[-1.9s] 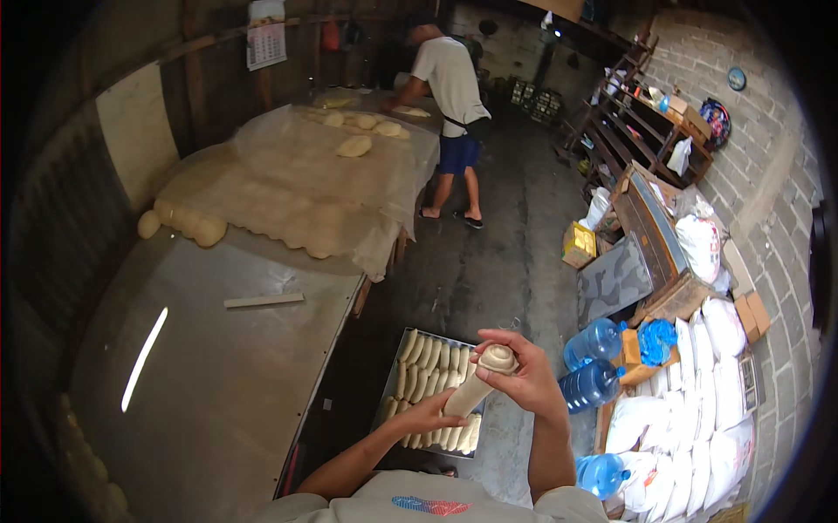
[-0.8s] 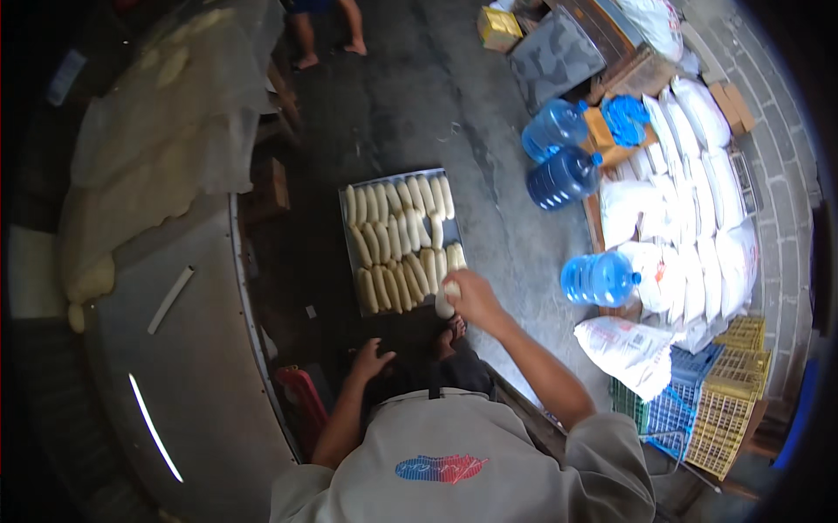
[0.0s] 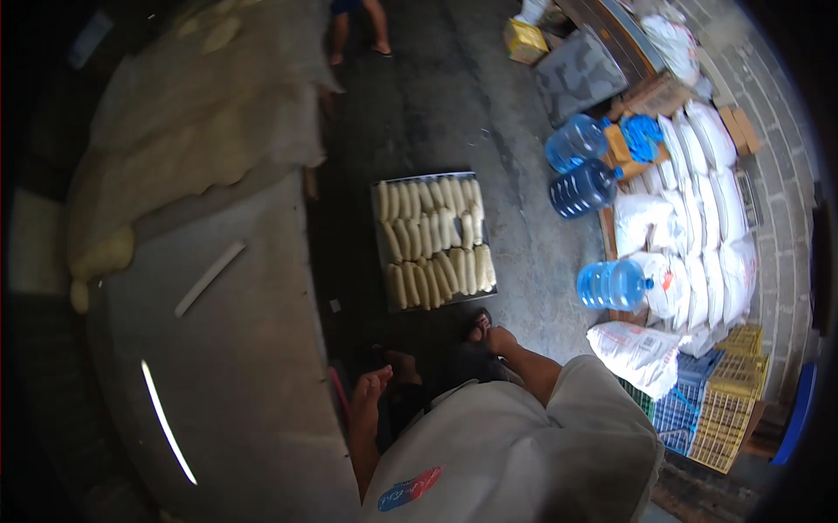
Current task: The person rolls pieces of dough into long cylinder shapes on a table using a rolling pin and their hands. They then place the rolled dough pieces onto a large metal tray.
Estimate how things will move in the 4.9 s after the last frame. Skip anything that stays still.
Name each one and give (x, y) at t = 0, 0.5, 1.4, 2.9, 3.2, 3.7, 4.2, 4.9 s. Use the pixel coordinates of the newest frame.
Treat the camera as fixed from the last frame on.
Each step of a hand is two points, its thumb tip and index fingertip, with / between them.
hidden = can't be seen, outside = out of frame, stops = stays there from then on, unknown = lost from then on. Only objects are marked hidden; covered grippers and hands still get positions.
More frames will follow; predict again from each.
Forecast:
pale dough piece: (80, 295) (80, 295) (83, 288) (208, 422) (208, 422) (208, 422) (208, 407) (194, 395)
white rolling pin: (209, 278) (209, 278) (209, 278) (209, 278) (227, 267) (197, 412) (197, 402) (167, 389)
left hand: (369, 375)/(381, 368) (233, 469)/(232, 477) (248, 471)/(245, 486) (193, 432)/(191, 431) (261, 473)/(257, 470) (201, 425)/(192, 419) (193, 409)/(184, 413) (159, 395)/(148, 411)
right hand: (485, 342)/(487, 340) (199, 257)/(183, 246) (88, 283)/(82, 281) (174, 377)/(173, 359) (240, 263)/(232, 243) (212, 385)/(197, 380) (181, 386)/(152, 360) (160, 371)/(133, 350)

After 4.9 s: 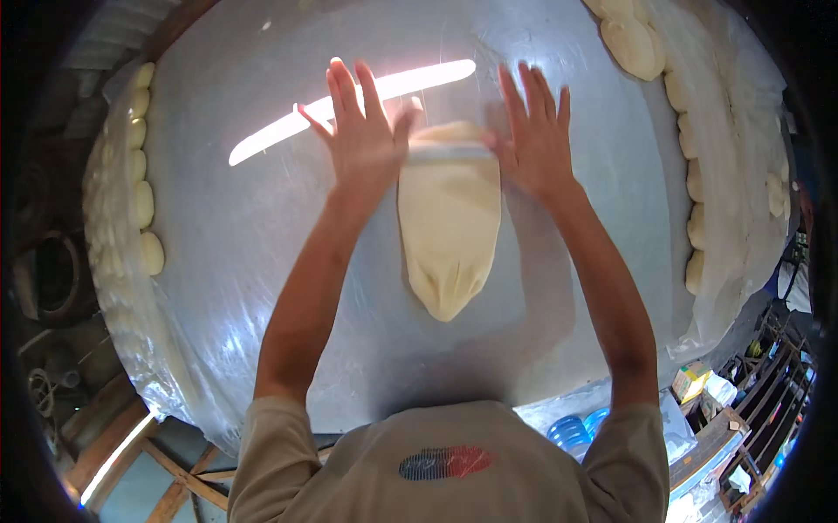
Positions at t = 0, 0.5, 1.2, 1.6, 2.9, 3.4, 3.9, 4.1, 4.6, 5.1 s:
pale dough piece: (449, 220) (445, 200) (449, 210) (443, 202) (442, 233) (442, 233) (408, 257) (386, 301) (428, 410) (437, 212)
white rolling pin: (449, 153) (436, 68) (448, 291) (451, 303) (410, 421) (597, 229) (650, 246) stops
left hand: (413, 110)/(361, 71) (404, 12)/outside (439, 274)/(389, 226) (430, 255)/(390, 209) (392, 399)/(368, 378) (403, 190)/(378, 158) (405, 131)/(408, 141) (314, 263)/(314, 257) unknown
right hand: (475, 127)/(512, 64) (481, 96)/(493, 74) (469, 289)/(509, 236) (451, 296)/(492, 239) (462, 400)/(446, 390) (575, 254)/(593, 231) (447, 166)/(445, 147) (458, 344)/(461, 316) unknown

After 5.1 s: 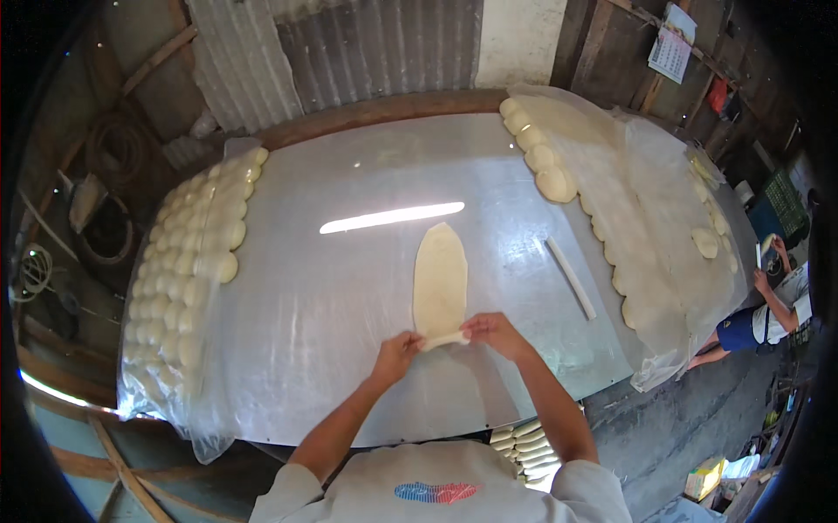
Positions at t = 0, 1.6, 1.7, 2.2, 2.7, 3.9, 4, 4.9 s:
pale dough piece: (440, 285) (444, 306) (444, 302) (445, 303) (447, 304) stops
left hand: (419, 343)/(419, 343) (392, 413)/(390, 395) (414, 403)/(412, 380) (407, 421)/(402, 395) (390, 422)/(385, 402) (387, 421)/(383, 406) (387, 416)/(383, 403) (442, 233)/(436, 227)
right hand: (466, 335)/(462, 331) (419, 413)/(425, 386) (434, 409)/(441, 382) (420, 402)/(433, 374) (414, 420)/(427, 390) (421, 430)/(430, 398) (428, 416)/(435, 385) (457, 233)/(459, 216)

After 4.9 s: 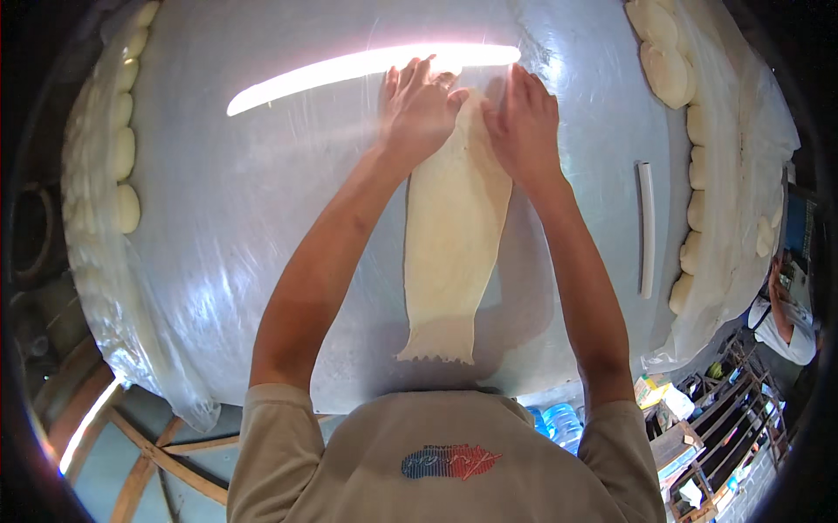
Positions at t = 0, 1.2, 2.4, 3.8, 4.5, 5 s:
pale dough piece: (453, 222) (452, 244) (445, 264) (440, 321) (443, 349) (435, 363)
left hand: (460, 94)/(448, 76) (428, 160)/(455, 141) (431, 277)/(422, 231) (424, 331)/(392, 280) (426, 361)/(407, 326) (412, 380)/(405, 346)
right hand: (493, 105)/(502, 74) (489, 172)/(480, 149) (461, 267)/(477, 229) (472, 308)/(497, 272) (462, 346)/(493, 309) (452, 370)/(472, 344)

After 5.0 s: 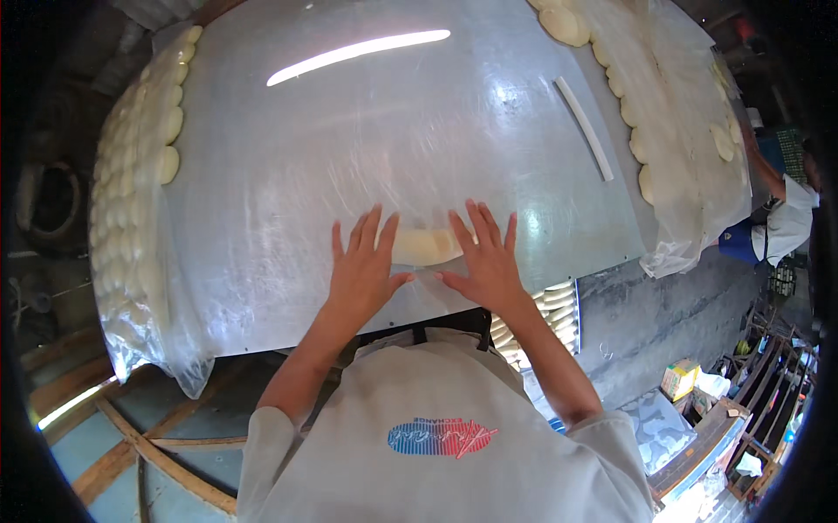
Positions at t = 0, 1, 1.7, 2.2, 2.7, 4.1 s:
pale dough piece: (424, 246) (402, 109) (398, 135) (406, 153) (402, 132) (393, 152)
left hand: (406, 276)/(393, 216) (426, 86)/(412, 62) (384, 138)/(367, 113) (426, 156)/(409, 126) (398, 115)/(381, 93) (380, 119)/(361, 97)
right hand: (444, 263)/(454, 216) (394, 101)/(396, 74) (409, 152)/(417, 114) (395, 163)/(397, 126) (400, 115)/(407, 96) (391, 128)/(391, 101)

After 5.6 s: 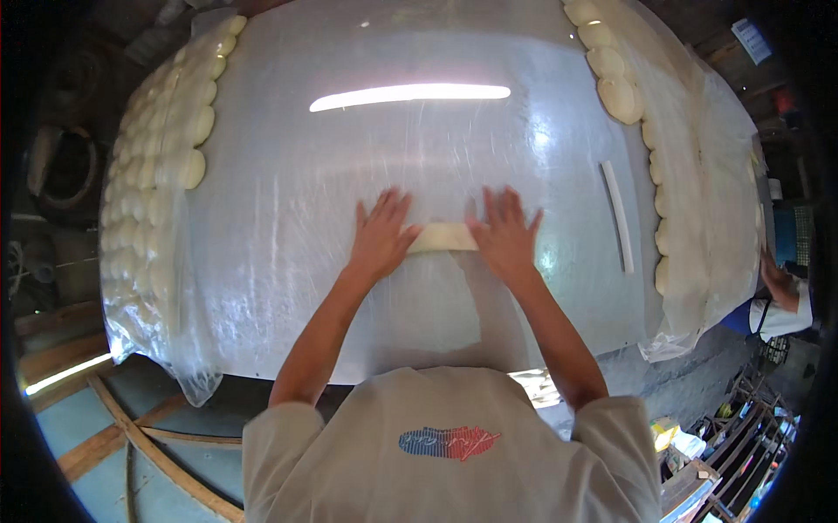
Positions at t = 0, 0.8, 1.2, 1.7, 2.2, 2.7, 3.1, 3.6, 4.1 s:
pale dough piece: (444, 237) (436, 292) (436, 237) (429, 323) (552, 397) (530, 375) stops
left hand: (419, 227)/(403, 194) (402, 249)/(378, 212) (411, 256)/(424, 226) (432, 348)/(451, 318) (500, 363)/(524, 335) (496, 356)/(520, 324) (492, 350)/(512, 317) (501, 351)/(520, 315) (498, 343)/(517, 308)
right hand: (474, 222)/(493, 190) (505, 238)/(516, 199) (482, 259)/(496, 215) (493, 425)/(507, 406) (546, 428)/(560, 424) (446, 397)/(467, 381) (431, 434)/(429, 437) (458, 413)/(456, 413) (418, 428)/(415, 427)

